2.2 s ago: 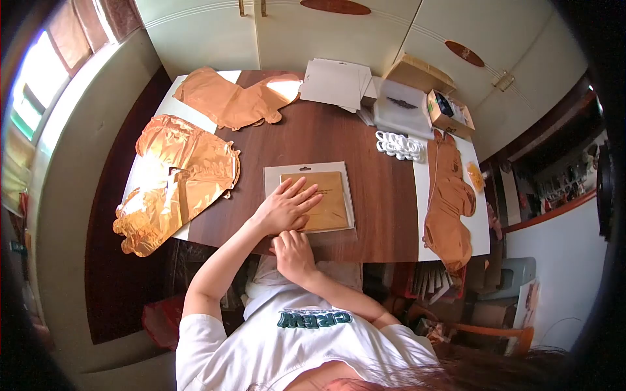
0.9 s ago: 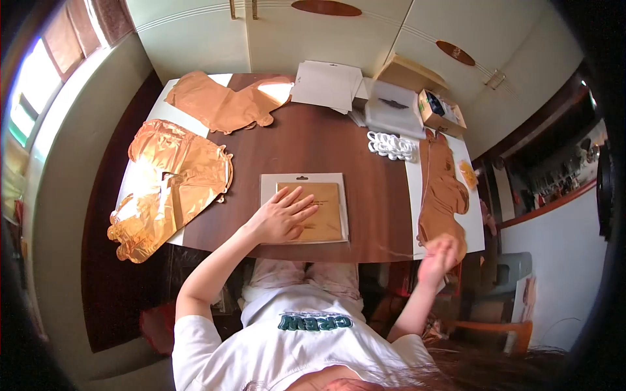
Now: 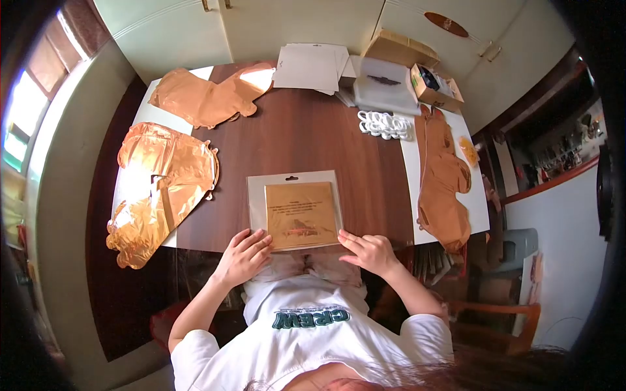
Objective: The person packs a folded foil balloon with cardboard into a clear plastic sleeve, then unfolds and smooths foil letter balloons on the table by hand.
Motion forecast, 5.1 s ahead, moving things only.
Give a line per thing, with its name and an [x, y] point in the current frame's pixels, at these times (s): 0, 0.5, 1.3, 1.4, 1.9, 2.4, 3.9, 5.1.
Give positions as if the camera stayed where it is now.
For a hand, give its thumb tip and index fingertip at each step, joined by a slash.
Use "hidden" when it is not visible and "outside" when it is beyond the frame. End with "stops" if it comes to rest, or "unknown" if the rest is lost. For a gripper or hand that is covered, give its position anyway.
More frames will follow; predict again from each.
clear sleeve with folded foil balloon and cardboard: [295, 211] [295, 212] [292, 210] [292, 210] [292, 209] [288, 221] [285, 216] [281, 211]
left hand: [267, 260]/[270, 246] [265, 248]/[259, 251] [253, 240]/[251, 234] [251, 239]/[248, 231] [309, 267]/[308, 240] [258, 250]/[238, 223] [230, 203]/[237, 215] [222, 210]/[238, 196]
right hand: [344, 259]/[343, 237] [338, 242]/[343, 238] [336, 233]/[344, 228] [336, 233]/[340, 225] [330, 240]/[325, 235] [330, 252]/[326, 250] [334, 220]/[333, 208] [338, 226]/[347, 222]

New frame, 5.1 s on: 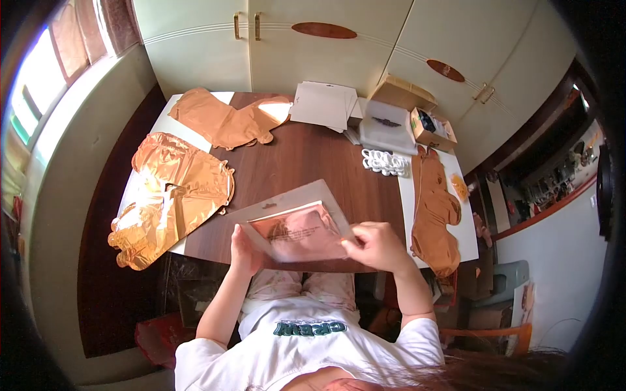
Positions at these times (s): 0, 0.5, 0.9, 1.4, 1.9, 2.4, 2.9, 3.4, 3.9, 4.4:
clear sleeve with folded foil balloon and cardboard: [295, 227] [324, 207] [323, 209] [312, 222] [308, 223] [305, 219] [301, 221] [306, 231] [306, 232] [307, 226]
left hand: [239, 222]/[253, 213] [238, 227]/[241, 218] [267, 235]/[256, 212] [272, 235]/[270, 225] [269, 228]/[269, 220] [268, 211]/[273, 205] [255, 212]/[264, 196] [261, 222]/[267, 202] [274, 221]/[274, 217] [275, 210]/[274, 201]
right hand: [346, 241]/[353, 238] [354, 205]/[360, 204] [353, 207]/[358, 205] [354, 224]/[362, 202] [351, 225]/[361, 203] [347, 221]/[351, 217] [341, 227]/[342, 217] [333, 236]/[335, 210] [337, 223]/[335, 225] [369, 196]/[370, 188]

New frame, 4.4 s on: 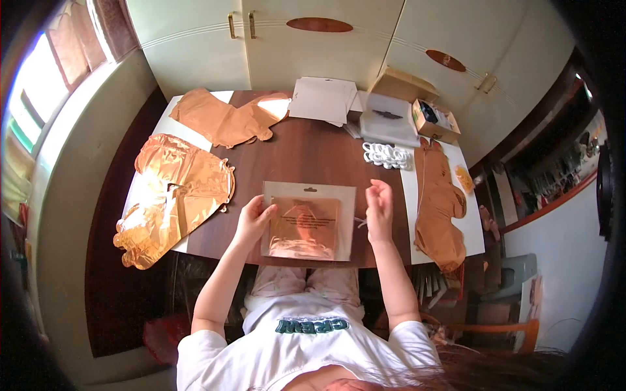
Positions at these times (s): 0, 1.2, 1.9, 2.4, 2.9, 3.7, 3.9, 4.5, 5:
clear sleeve with folded foil balloon and cardboard: [308, 222] [296, 222] [459, 286] [491, 301] [371, 281] [448, 301] [451, 298] hidden hidden
left hand: [275, 206]/[274, 197] [190, 295]/[190, 297] [233, 290]/[229, 287] [286, 304]/[286, 297] [333, 283]/[342, 276] [333, 288]/[340, 280] [329, 287]/[336, 281] [320, 287]/[326, 279] [216, 208]/[208, 198]
right hand: [368, 190]/[370, 182] [281, 270]/[277, 238] [472, 313]/[482, 306] [463, 325]/[462, 329] [375, 298]/[394, 283] [454, 314]/[457, 316] [459, 310]/[462, 312] [436, 280]/[441, 282] [342, 280]/[336, 267]

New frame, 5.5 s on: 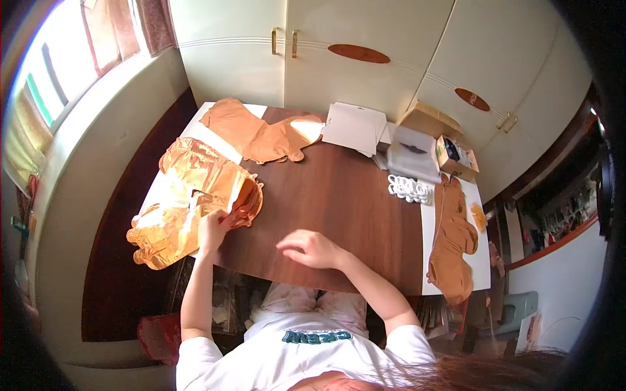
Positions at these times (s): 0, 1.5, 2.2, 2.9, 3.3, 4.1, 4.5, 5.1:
gold foil letter A balloon: [202, 198] [219, 211] [292, 215] [324, 217] [332, 220] stops
left hand: [232, 216]/[226, 219] [261, 188]/[257, 184] [288, 216]/[297, 212] [285, 240]/[286, 222] [300, 262]/[302, 244] [375, 264]/[384, 251] [431, 256]/[441, 244] [436, 262]/[440, 253]
right hand: [287, 254]/[281, 246] [275, 265]/[277, 220] [362, 214]/[370, 205] [357, 246]/[363, 232] [378, 249]/[383, 229] [446, 237]/[447, 235] [452, 237]/[451, 237] [495, 223]/[489, 225]

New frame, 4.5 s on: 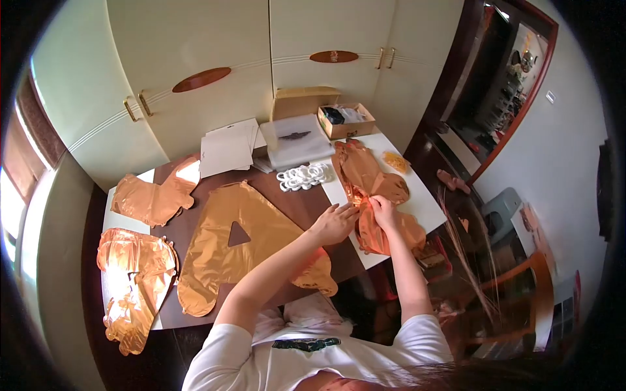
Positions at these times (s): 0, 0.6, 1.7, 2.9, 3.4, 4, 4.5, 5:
copper foil letter balloon: [375, 195] [381, 199] [362, 203] [256, 245] [253, 247] [255, 248] [250, 252] [250, 252]
left hand: [353, 229]/[358, 213] [361, 232]/[363, 221] [300, 195]/[319, 196] [230, 251]/[221, 230] [228, 259]/[218, 235] [227, 259]/[217, 236] outside/[154, 389] unknown
right hand: [371, 198]/[370, 198] [411, 160]/[407, 165] [361, 204]/[364, 202] [285, 251]/[283, 235] [278, 246]/[276, 227] [278, 246]/[276, 224] outside/[203, 362] outside

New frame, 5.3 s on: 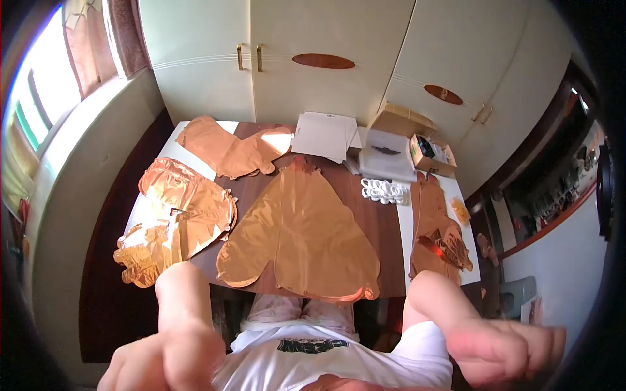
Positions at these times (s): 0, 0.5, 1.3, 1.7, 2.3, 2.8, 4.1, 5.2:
copper foil V-shaped letter balloon: [233, 152] [233, 152] [233, 152] [232, 149] [232, 148] [233, 147] [311, 178] [319, 246]

